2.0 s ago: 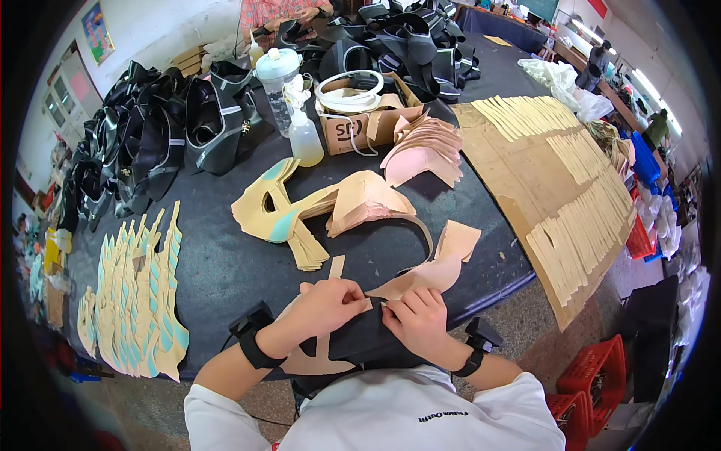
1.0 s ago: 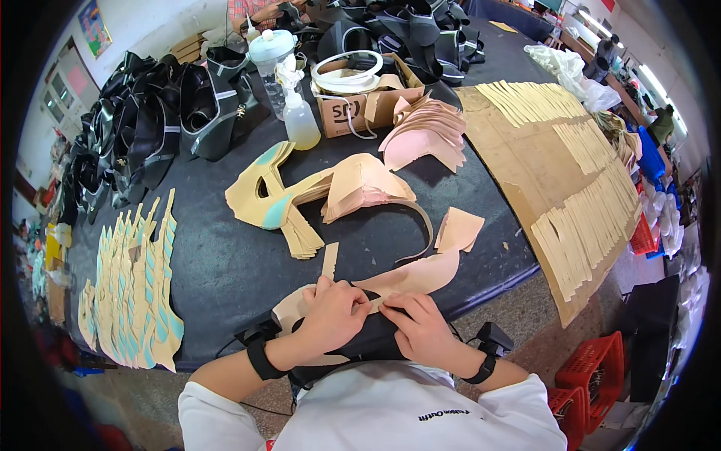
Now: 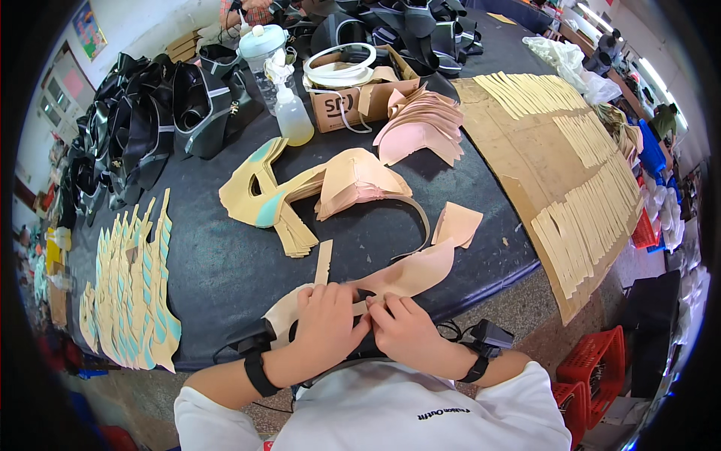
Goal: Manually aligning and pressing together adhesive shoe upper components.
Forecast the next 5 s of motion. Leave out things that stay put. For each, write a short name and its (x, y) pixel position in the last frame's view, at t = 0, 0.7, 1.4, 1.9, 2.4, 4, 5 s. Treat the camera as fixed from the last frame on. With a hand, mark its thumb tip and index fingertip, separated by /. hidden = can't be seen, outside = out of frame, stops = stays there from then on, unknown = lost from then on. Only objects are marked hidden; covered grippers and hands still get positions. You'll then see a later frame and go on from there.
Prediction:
tan and teal shoe upper with cross strap: (286, 313) (287, 319) (249, 193) (263, 201) (266, 203) (247, 199) (247, 199)
pink heel piece with long strap: (415, 271) (417, 267) (357, 181) (361, 177) stops
tan and teal curved shoe upper: hidden hidden hidden hidden hidden (331, 333) (322, 345)
narrow tan strip: hidden hidden hidden hidden hidden (413, 216) (315, 308)
left hand: (360, 315)/(353, 302) (305, 371)/(328, 359) (250, 158)/(241, 162) (261, 164)/(264, 156) (255, 169)/(257, 150) (304, 342)/(282, 308) (310, 306)/(310, 302)
right hand: (384, 326)/(378, 307) (415, 301)/(399, 282) (346, 155)/(348, 156) (276, 228)/(298, 221) (310, 229)/(332, 232) (421, 258)/(413, 248) (356, 331)/(343, 316)

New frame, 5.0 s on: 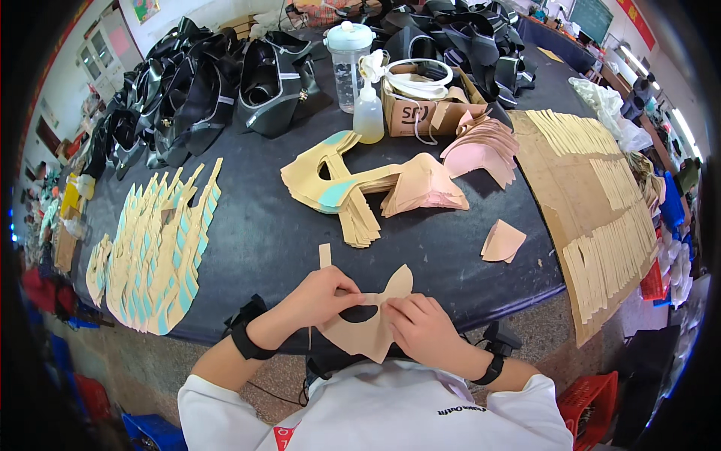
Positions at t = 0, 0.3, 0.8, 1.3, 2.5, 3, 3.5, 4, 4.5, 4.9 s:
pink heel piece: (502, 241) (502, 241) (502, 241) (502, 241) (503, 239) (493, 227) (466, 248) (437, 246) (429, 254) (429, 255)
tan and teal curved shoe upper: (363, 335) (365, 334) (366, 335) (352, 333) (294, 338) (293, 341) (305, 337) (309, 337) (323, 334) (325, 332)
narrow tan strip: (363, 299) (366, 299) (368, 299) (322, 290) (289, 284) (298, 303) (325, 315) (328, 316) (344, 322) (344, 322)
left hand: (359, 296)/(357, 293) (367, 298)/(360, 302) (370, 299)/(361, 303) (288, 267)/(281, 258) (265, 338)/(281, 328) (312, 264)/(305, 246) (356, 278)/(354, 274) (364, 274)/(356, 277) (380, 274)/(376, 276) (385, 275)/(382, 277)
right hand: (398, 326)/(390, 309) (398, 327)/(390, 308) (398, 325)/(386, 302) (389, 320)/(381, 304) (517, 265)/(509, 247) (502, 245)/(506, 238) (507, 235)/(498, 230) (445, 267)/(438, 254) (431, 295)/(420, 280) (430, 300)/(418, 283)

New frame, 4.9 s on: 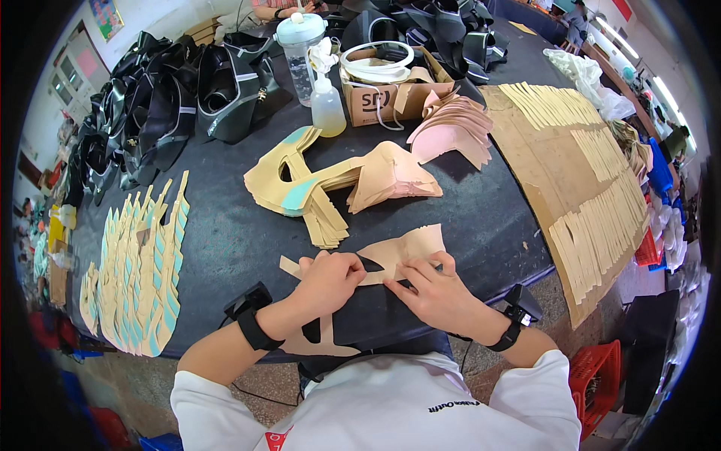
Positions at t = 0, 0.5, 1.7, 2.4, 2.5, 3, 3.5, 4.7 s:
pink heel piece: (403, 249) (404, 247) (415, 210) (419, 176) (418, 176) (393, 175) stops
tan and teal curved shoe upper: (300, 343) (300, 342) (245, 274) (281, 187) (280, 190) (275, 192) (272, 185) (272, 185)
narrow tan strip: (326, 325) (326, 324) (313, 269) (317, 208) (317, 208) (311, 204) (320, 206) (320, 206)
tan and teal curved shoe upper: hidden hidden hidden hidden hidden hidden (176, 251) (302, 303)
left hand: (360, 274)/(358, 276) (361, 275)/(356, 278) (270, 200)/(282, 202) (284, 149)/(278, 136) (285, 156)/(283, 137) (260, 169)/(256, 148) (181, 324)/(180, 326) (287, 316)/(290, 311)
right hand: (409, 296)/(395, 279) (395, 291)/(387, 278) (425, 183)/(417, 182) (358, 169)/(351, 152) (352, 180)/(342, 162) (323, 228)/(330, 215) (313, 343)/(320, 328) (362, 337)/(348, 312)

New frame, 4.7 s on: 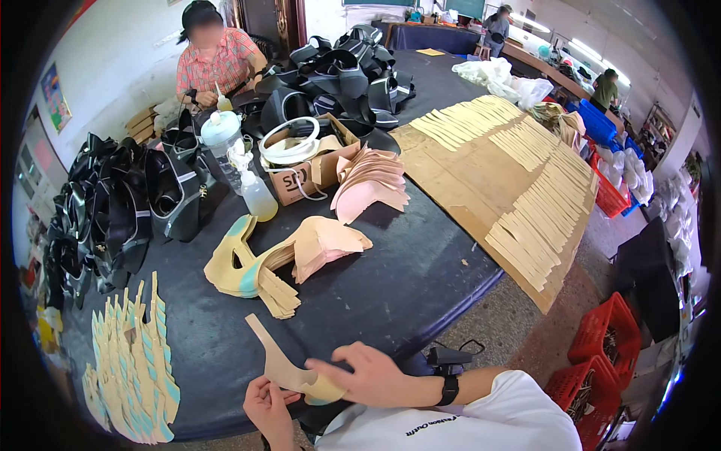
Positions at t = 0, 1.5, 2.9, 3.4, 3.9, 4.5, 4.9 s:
tan and teal curved shoe upper: (284, 370) (292, 372) (322, 379) (317, 380) (315, 366) (259, 412) (269, 414)
narrow tan strip: hidden (343, 372) (301, 346) (283, 352) (266, 358) (244, 373) (259, 386)
pink heel piece: hidden hidden hidden (358, 199) (355, 198) (361, 201) (345, 259)
left hand: (271, 382)/(272, 378) (333, 374)/(334, 366) (300, 348)/(298, 353) (264, 362)/(260, 358) (320, 391)/(316, 373) (229, 420)/(240, 409) (243, 346)/(237, 329)
right hand: (338, 385)/(316, 366) (350, 385)/(346, 381) (327, 356)/(309, 339) (339, 362)/(318, 348) (344, 210)/(359, 201) (369, 205)/(372, 205) (393, 282)/(395, 279)

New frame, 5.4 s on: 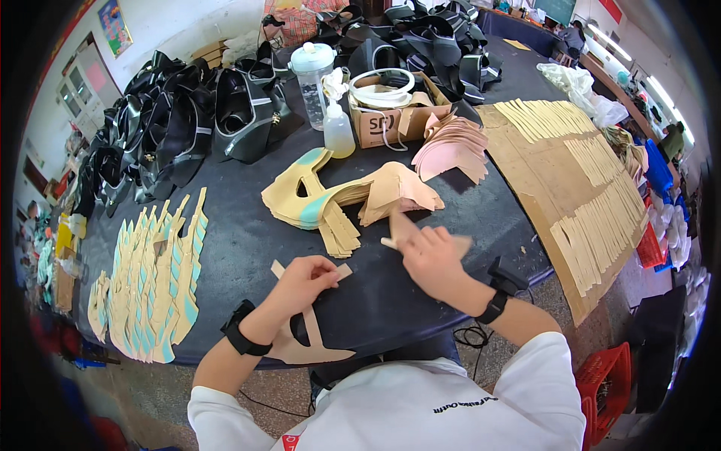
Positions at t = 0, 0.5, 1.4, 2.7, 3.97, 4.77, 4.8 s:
tan and teal curved shoe upper: (291, 350) (305, 350) (304, 349) (294, 207) (287, 203) stops
narrow tan strip: (310, 321) (323, 331) (322, 331) (319, 213) (333, 221) stops
pink heel piece: (415, 235) (407, 261) (406, 261) (399, 189) stops
tan and teal curved shoe upper: hidden hidden hidden (184, 262) (314, 320) (314, 301) (312, 305)
left hand: (336, 277)/(337, 277) (358, 285)/(356, 286) (359, 290)/(355, 291) (292, 168)/(288, 169) (287, 310)/(289, 289) (296, 315)/(265, 295) (294, 314)/(260, 294)
right hand: (408, 262)/(403, 249) (402, 300)/(387, 283) (396, 306)/(379, 288) (334, 216)/(349, 208) (385, 313)/(348, 283) (558, 247)/(562, 249) (558, 248)/(563, 249)

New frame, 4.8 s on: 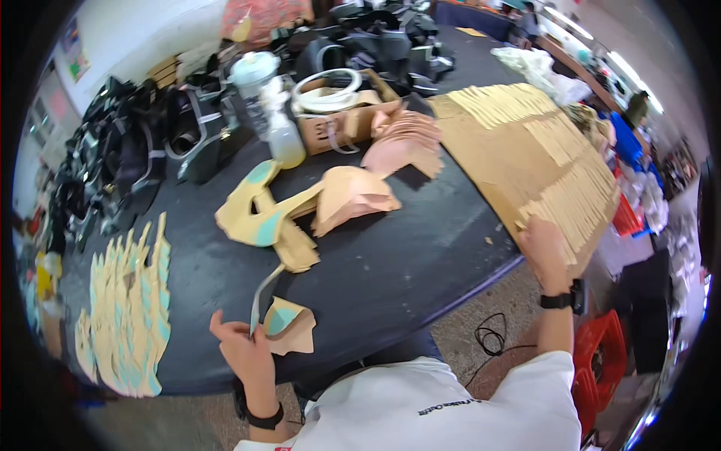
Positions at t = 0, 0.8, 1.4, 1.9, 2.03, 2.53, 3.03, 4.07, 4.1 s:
tan and teal curved shoe upper: (279, 321) (278, 328) (280, 334) (280, 334) (280, 335) (280, 333) (280, 334) (266, 332) (265, 332)
narrow tan strip: hidden (343, 334) (270, 298) (273, 298) (273, 298) (273, 298) (272, 299) (240, 308) (239, 308)
left hand: (264, 331)/(229, 315) (267, 302)/(263, 275) (263, 303)/(265, 303) (263, 299)/(264, 300) (263, 300)/(264, 301) (264, 300)/(265, 301) (264, 300)/(265, 301) (301, 335)/(295, 321) (298, 336)/(294, 320)
right hand: (529, 232)/(535, 233) (377, 353)/(356, 329) (321, 304)/(294, 297) (322, 310)/(294, 302) (322, 310)/(294, 302) (319, 309)/(296, 300) (306, 308)/(286, 301) (396, 168)/(394, 159) (395, 175)/(393, 166)

